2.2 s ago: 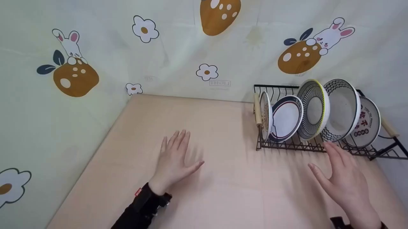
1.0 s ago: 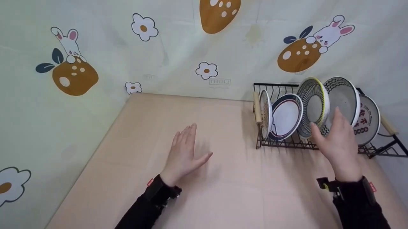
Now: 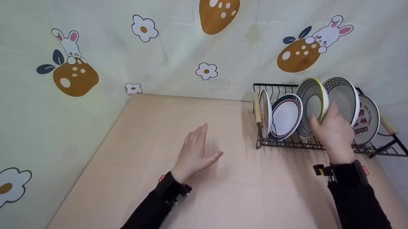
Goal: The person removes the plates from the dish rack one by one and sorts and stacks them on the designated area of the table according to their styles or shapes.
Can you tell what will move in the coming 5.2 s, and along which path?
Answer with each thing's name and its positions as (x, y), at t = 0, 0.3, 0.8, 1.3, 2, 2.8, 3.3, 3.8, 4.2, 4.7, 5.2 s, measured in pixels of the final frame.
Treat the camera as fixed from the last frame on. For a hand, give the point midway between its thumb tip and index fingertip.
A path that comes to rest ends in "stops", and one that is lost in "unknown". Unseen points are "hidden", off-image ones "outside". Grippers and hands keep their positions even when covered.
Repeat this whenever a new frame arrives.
yellow-rimmed blue striped plate: (312, 108) (312, 108) (312, 108) (312, 108) (314, 109) (318, 106) (328, 100) (337, 96) (333, 96) (314, 100) (293, 108)
left hand: (211, 140) (215, 140) (220, 142) (226, 142) (230, 143) (232, 142) (237, 136) (238, 132) (239, 127) (241, 122) (238, 118)
right hand: (322, 111) (320, 117) (320, 121) (320, 122) (322, 125) (332, 124) (348, 119) (359, 117) (356, 119) (339, 122) (317, 125)

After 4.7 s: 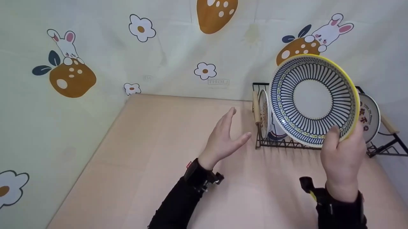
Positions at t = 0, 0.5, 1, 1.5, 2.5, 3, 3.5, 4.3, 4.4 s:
yellow-rimmed blue striped plate: (314, 101) (292, 108) (280, 113) (272, 117) (267, 119) (261, 120) (248, 114) (225, 106) (222, 105)
left hand: (239, 122) (237, 118) (235, 117) (236, 117) (231, 121) (225, 121) (214, 118) (194, 112) (192, 112)
right hand: (339, 122) (317, 125) (305, 128) (297, 129) (292, 128) (284, 128) (287, 125) (296, 121) (297, 120)

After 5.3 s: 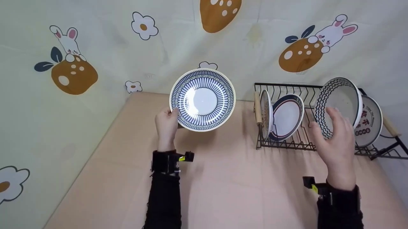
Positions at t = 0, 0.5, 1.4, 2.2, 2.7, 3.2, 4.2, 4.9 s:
yellow-rimmed blue striped plate: (203, 100) (193, 101) (183, 104) (175, 111) (174, 115) stops
left hand: (176, 110) (169, 113) (161, 117) (155, 125) (155, 127) (154, 130) (150, 130) (145, 120)
right hand: (318, 117) (329, 117) (335, 117) (347, 116) (348, 116) (350, 118) stops

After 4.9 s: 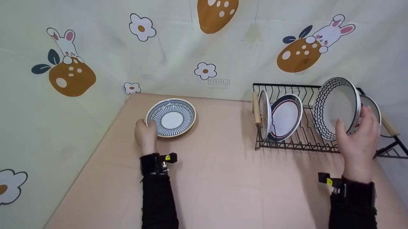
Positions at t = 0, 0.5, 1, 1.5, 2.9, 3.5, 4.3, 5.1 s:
white plate with black wavy border: (337, 109) (337, 109) (337, 109) (337, 109) (337, 109) (337, 109) (337, 109) (346, 108)
left hand: (144, 122) (147, 117) (152, 113) (155, 112) (172, 111) (181, 110) (189, 109) (200, 111)
right hand: (350, 115) (353, 112) (350, 116) (348, 115) (352, 122) (353, 124) (353, 127) (367, 127)

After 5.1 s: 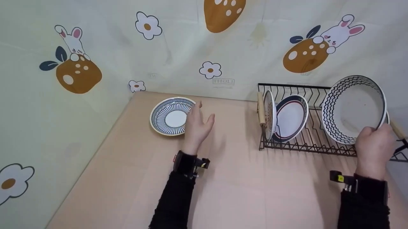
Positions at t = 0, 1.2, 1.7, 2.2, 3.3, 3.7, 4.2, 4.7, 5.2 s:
white plate with black wavy border: (354, 110) hidden hidden (340, 101) (297, 110) (281, 116) (265, 126) (263, 127) (262, 128)
left hand: (205, 110) (211, 111) (215, 111) (219, 111) (229, 116) (231, 116) (231, 121) (226, 127) (224, 127)

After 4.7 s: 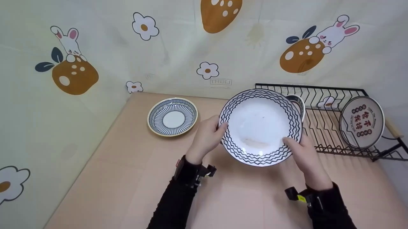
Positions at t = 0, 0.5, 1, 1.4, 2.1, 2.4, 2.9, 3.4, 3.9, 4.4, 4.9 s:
white plate with black wavy border: (260, 127) (259, 128) (251, 125) (238, 117) (216, 108) (209, 107) (198, 105) (186, 105) (179, 106) (172, 108) (170, 113)
left hand: (224, 127) (222, 127) (216, 125) (206, 119) (185, 117) (180, 117) (168, 118) (159, 119) (152, 122) (147, 125) (148, 127)
right hand: (282, 134) (280, 131) (282, 130) (286, 126) (295, 123) (297, 122) (304, 121) (312, 120) (316, 119) (324, 119) (332, 119)

